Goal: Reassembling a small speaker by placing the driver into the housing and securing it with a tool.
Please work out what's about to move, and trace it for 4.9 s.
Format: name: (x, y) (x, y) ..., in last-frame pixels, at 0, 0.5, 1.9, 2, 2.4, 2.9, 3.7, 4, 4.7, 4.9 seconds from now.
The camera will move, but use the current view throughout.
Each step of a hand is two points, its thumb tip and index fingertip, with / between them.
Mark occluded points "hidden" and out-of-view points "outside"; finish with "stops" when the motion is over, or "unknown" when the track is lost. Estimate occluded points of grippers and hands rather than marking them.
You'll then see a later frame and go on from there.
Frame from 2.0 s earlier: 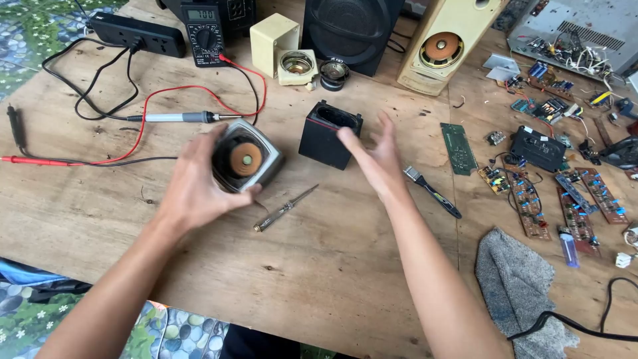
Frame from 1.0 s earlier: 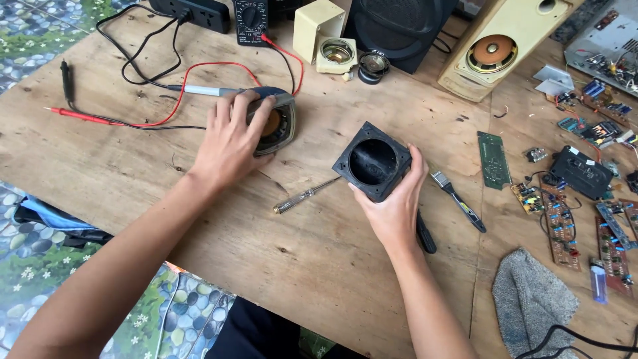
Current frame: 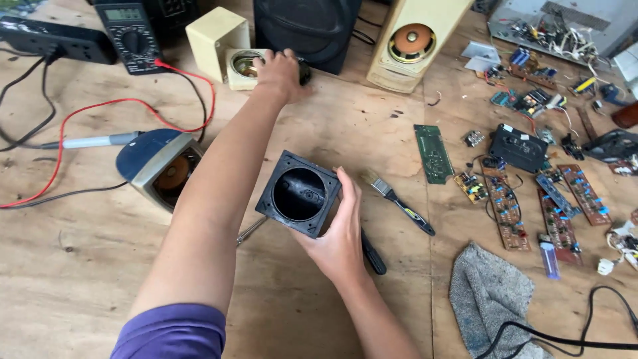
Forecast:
black speaker housing: (298, 193) (319, 200) (323, 214) (323, 212) (315, 225) (317, 176) (327, 176) (321, 179) stops
small round speaker driver: (302, 72) (292, 76) (297, 214) (284, 210) (263, 201) (269, 193) (277, 205) (268, 219) (322, 239) (330, 233)
left hand: (319, 91)/(287, 52) (310, 77)/(283, 55) (315, 250)/(303, 180) (298, 244)/(284, 172) (274, 216)/(268, 172) (277, 200)/(269, 172) (288, 217)/(278, 184) (296, 248)/(272, 182) (318, 289)/(313, 218) (318, 262)/(322, 224)
right hand: (287, 222)/(340, 169) (347, 232)/(350, 179) (301, 247)/(347, 187) (297, 243)/(351, 190) (311, 258)/(344, 188) (350, 215)/(349, 194) (340, 206)/(355, 186) (339, 210)/(345, 188) (342, 238)/(330, 231) (346, 235)/(341, 216)

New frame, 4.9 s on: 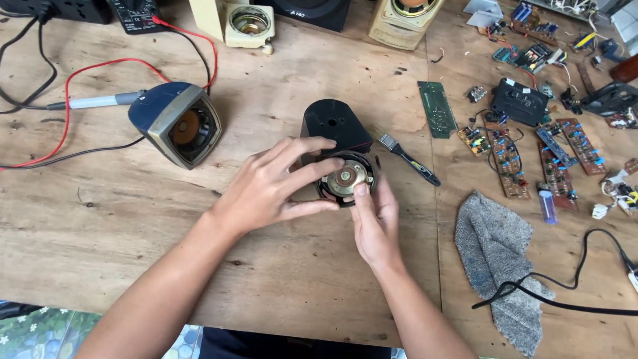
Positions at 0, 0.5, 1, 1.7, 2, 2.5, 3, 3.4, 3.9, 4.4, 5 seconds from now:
black speaker housing: (334, 128) (334, 128) (334, 128) (333, 149) (335, 149) (320, 176) (356, 200) (347, 210) (343, 210) (331, 211) (331, 217)
small round speaker driver: (346, 178) (336, 196) (350, 201) (354, 167) (351, 169) (340, 188) (381, 198) (354, 209) (349, 206) (338, 210) (334, 214)
left hand: (337, 204)/(340, 167) (333, 214)/(344, 171) (338, 245)/(372, 158) (318, 179)/(332, 136) (320, 177)/(330, 137) (320, 222)/(331, 115) (355, 222)/(347, 162) (323, 254)/(341, 166) (322, 250)/(328, 174) (318, 251)/(330, 170) (315, 257)/(331, 175)
right hand: (359, 182)/(353, 165) (326, 223)/(366, 160) (336, 223)/(368, 180) (331, 185)/(373, 145) (324, 190)/(370, 146) (319, 222)/(352, 164) (388, 220)/(405, 179) (354, 238)/(367, 183) (368, 195)/(392, 224) (339, 217)/(363, 209) (338, 221)/(359, 233)

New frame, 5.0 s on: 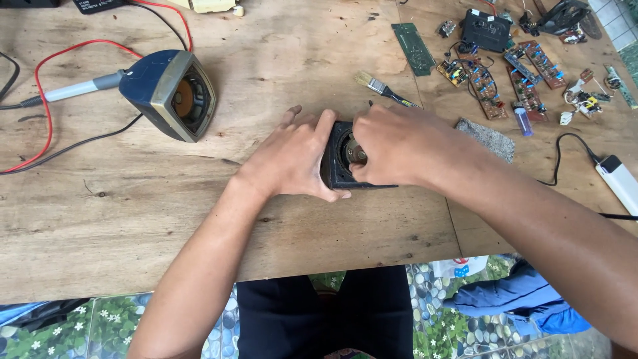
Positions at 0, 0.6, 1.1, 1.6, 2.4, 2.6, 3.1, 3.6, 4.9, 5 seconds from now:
left hand: (339, 202)/(337, 124) (341, 199)/(337, 120) (343, 196)/(336, 122) (351, 200)/(334, 128) (344, 199)/(333, 123) (342, 200)/(332, 130) (346, 201)/(332, 135) (341, 200)/(334, 129) (354, 201)/(338, 132) (352, 204)/(337, 136)
right hand: (359, 160)/(380, 166) (352, 165)/(374, 151) (356, 152)/(380, 144) (346, 117)/(385, 130) (352, 155)/(375, 152) (355, 160)/(374, 142) (353, 159)/(375, 143) (355, 165)/(373, 149) (345, 174)/(338, 105) (341, 187)/(337, 105)

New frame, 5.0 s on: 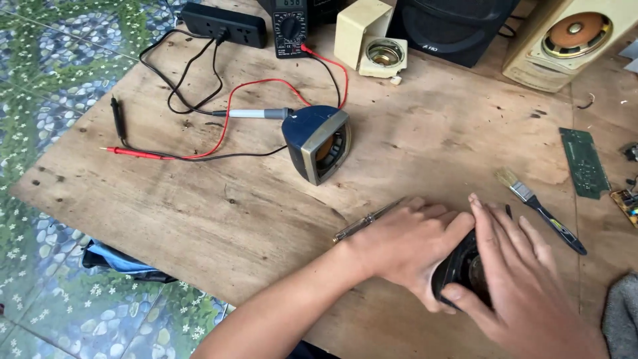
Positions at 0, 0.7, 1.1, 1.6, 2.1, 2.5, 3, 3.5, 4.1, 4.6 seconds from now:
black speaker housing: (464, 271) (476, 272) (472, 273) (478, 270) (477, 267) (481, 272) (494, 275) (491, 282) (490, 280) (488, 273)
black-handled screwdriver: hidden (512, 227) (512, 227) (512, 227) (510, 237) (630, 246) outside (595, 264) (586, 274) (597, 289)
left hand: (450, 314)/(458, 232) (446, 310)/(453, 227) (445, 311)/(450, 231) (443, 315)/(457, 228) (449, 320)/(460, 224) (454, 325)/(478, 223) (478, 334)/(497, 255) (481, 338)/(504, 259) (481, 334)/(504, 257) (480, 327)/(500, 249)
right hand: (444, 289)/(473, 203) (495, 333)/(473, 256) (502, 293)/(469, 260) outside/(510, 253) (506, 259)/(511, 248) (596, 246)/(636, 260) outside (601, 274)/(562, 249) (591, 297)/(560, 257) (616, 325)/(586, 277)

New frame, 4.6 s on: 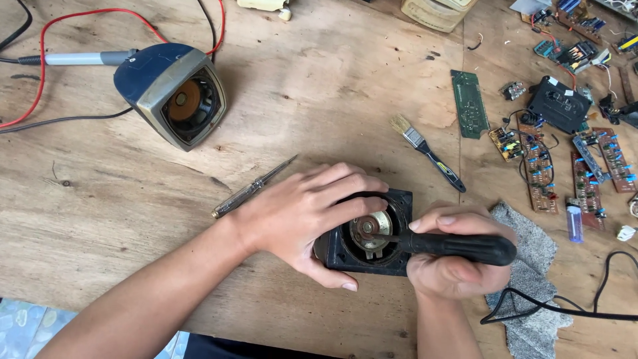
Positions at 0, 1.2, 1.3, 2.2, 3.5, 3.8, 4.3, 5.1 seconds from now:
black-handled screwdriver: (447, 245) (416, 227) (424, 244) (433, 230) (365, 267) hidden hidden hidden
right hand: (466, 273)/(453, 223) (410, 234)/(439, 207) (392, 237)/(444, 221) (445, 205)/(457, 201) (485, 187)/(440, 257) (525, 203)/(462, 280) (477, 191)/(422, 259) (531, 197)/(454, 275)

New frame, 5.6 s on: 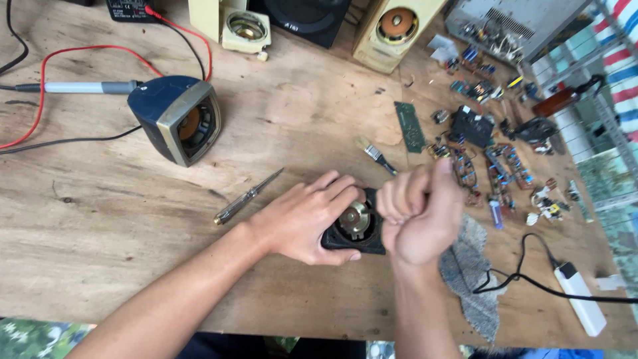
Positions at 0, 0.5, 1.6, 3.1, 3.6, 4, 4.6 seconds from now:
black-handled screwdriver: hidden hidden hidden (416, 212) (366, 208) (365, 202) (364, 193)
right hand: (449, 162)/(419, 214) (445, 156)/(414, 211) (435, 166)/(411, 222) (442, 175)/(409, 228) (444, 166)/(408, 216) (451, 168)/(415, 215) (443, 176)/(405, 224)

